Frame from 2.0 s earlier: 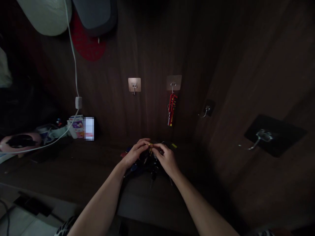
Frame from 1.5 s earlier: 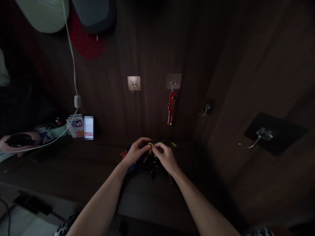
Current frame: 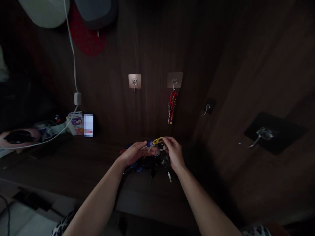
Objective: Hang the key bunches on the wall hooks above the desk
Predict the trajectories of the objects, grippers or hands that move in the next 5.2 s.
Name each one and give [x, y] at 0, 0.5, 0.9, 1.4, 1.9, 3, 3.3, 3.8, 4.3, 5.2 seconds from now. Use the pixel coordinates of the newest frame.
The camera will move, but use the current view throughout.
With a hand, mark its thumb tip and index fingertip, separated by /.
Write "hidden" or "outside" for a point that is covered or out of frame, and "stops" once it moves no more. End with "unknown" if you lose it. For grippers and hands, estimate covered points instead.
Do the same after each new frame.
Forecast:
key bunch with yellow cord: [155, 142] [158, 144] [170, 134] [179, 104] [172, 98] [171, 102] stops
left hand: [148, 142]/[154, 146] [145, 139]/[154, 147] [142, 137]/[149, 140] [140, 136]/[145, 137] [141, 136]/[145, 137] [141, 137]/[144, 137] [138, 135]/[140, 134] [133, 135]/[133, 135] [137, 141]/[136, 140] [150, 144]/[150, 143]
right hand: [164, 138]/[163, 140] [169, 135]/[167, 139] [176, 129]/[173, 128] [179, 106]/[178, 98] [176, 93]/[172, 86] [173, 107]/[177, 101] [169, 124]/[171, 119] [166, 143]/[163, 139] [165, 147]/[161, 144] [152, 146]/[149, 147]

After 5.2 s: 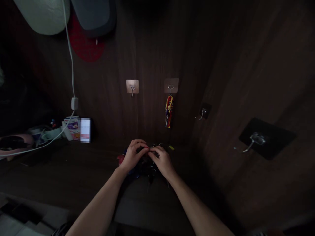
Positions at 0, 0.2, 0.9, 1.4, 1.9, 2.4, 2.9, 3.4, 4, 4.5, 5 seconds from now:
key bunch with red cord: [148, 151] [148, 151] [154, 147] [156, 148] [156, 149] [161, 148] [166, 138] [169, 107] stops
left hand: [147, 149]/[148, 148] [148, 149]/[148, 148] [151, 152]/[156, 153] [151, 153]/[155, 150] [152, 157]/[154, 147] [149, 151]/[150, 146] [139, 145]/[140, 142] stops
right hand: [150, 151]/[147, 152] [149, 152]/[147, 154] [155, 145]/[153, 144] [160, 143]/[159, 141] [160, 143]/[160, 142] [163, 141]/[163, 141] [165, 133]/[167, 135] [171, 98]/[172, 101] [170, 92]/[171, 96] [172, 103]/[175, 102] [170, 130]/[172, 129]

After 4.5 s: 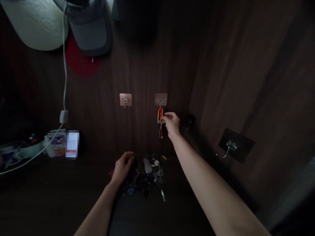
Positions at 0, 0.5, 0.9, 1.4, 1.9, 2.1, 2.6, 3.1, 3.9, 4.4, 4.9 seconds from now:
key bunch with brown leather strap: [138, 168] [138, 168] [138, 168] [138, 168] [138, 168] [137, 169] [139, 162] [143, 157] [139, 157] [140, 157] [149, 159]
left hand: [133, 158]/[134, 154] [131, 157]/[133, 154] [126, 156]/[128, 153] [121, 153]/[123, 158] [131, 164]/[129, 168] [133, 161]/[133, 167] [134, 160]/[139, 156] [138, 163]/[139, 149] [130, 152]/[129, 152] [129, 152]/[128, 150] [139, 159]/[138, 157]
right hand: [162, 116]/[165, 115] [162, 140]/[163, 139] [159, 156]/[159, 156] [155, 160]/[154, 160] [154, 160]/[152, 161] [153, 161]/[152, 161] [144, 166]/[139, 162] [144, 163]/[144, 164] [147, 161]/[145, 159] [149, 158]/[149, 161] [159, 157]/[154, 156]

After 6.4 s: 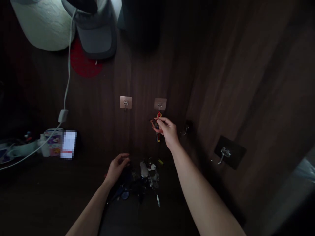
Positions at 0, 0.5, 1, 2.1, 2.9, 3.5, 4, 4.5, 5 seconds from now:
key bunch with brown leather strap: [157, 127] [162, 117] [162, 120] [157, 122] stops
left hand: [130, 158]/[129, 156] [130, 159]/[130, 157] [130, 159]/[130, 157] [119, 153]/[119, 150] [115, 158]/[116, 156] [136, 178]/[137, 172] [121, 168]/[126, 164] [105, 166]/[109, 162] [127, 163]/[125, 163]
right hand: [158, 120]/[156, 119] [167, 117]/[166, 118] [164, 121]/[162, 121] [161, 142]/[161, 139] [167, 159]/[167, 154] [166, 161]/[165, 154] [149, 175]/[145, 177] [159, 165]/[157, 173] [158, 166]/[156, 172]

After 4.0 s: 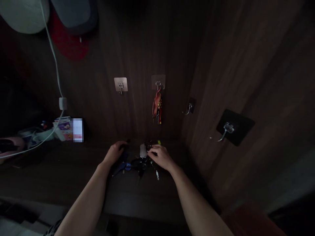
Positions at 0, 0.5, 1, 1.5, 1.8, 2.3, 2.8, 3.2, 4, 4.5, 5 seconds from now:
key bunch with black loop: [126, 143] [125, 147] [131, 144] [148, 108] [158, 95] [160, 97] [159, 96] [159, 97] [159, 106] stops
left hand: [124, 149]/[129, 145] [108, 147]/[112, 143] [129, 144]/[128, 144] [150, 109]/[146, 110] [157, 95]/[154, 97] [158, 97]/[156, 98] [159, 94]/[157, 97] [159, 95]/[158, 97] [153, 112]/[151, 107] [114, 137]/[114, 135] [100, 146]/[101, 144]
right hand: [149, 154]/[146, 156] [160, 146]/[159, 152] [158, 146]/[157, 152] [163, 143]/[159, 150] [163, 144]/[159, 150] [162, 144]/[158, 151] stops

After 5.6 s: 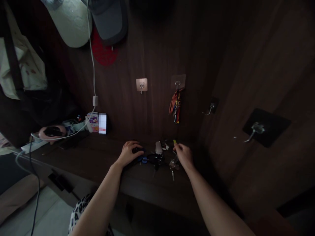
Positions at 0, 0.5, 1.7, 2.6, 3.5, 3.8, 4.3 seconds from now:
key bunch with pink tag and blue fob: [135, 151] [135, 151] [131, 147] [144, 146] [142, 149] stops
left hand: [142, 152]/[142, 148] [138, 149]/[140, 149] [133, 147]/[134, 145] [141, 145]/[139, 142] [141, 147]/[141, 141] [141, 148]/[144, 144] [145, 144]/[146, 144]
right hand: [175, 143]/[174, 151] [175, 142]/[174, 150] [183, 144]/[179, 140] [157, 148]/[153, 143] [159, 144]/[157, 143] [157, 144]/[156, 144] [159, 142]/[157, 141]

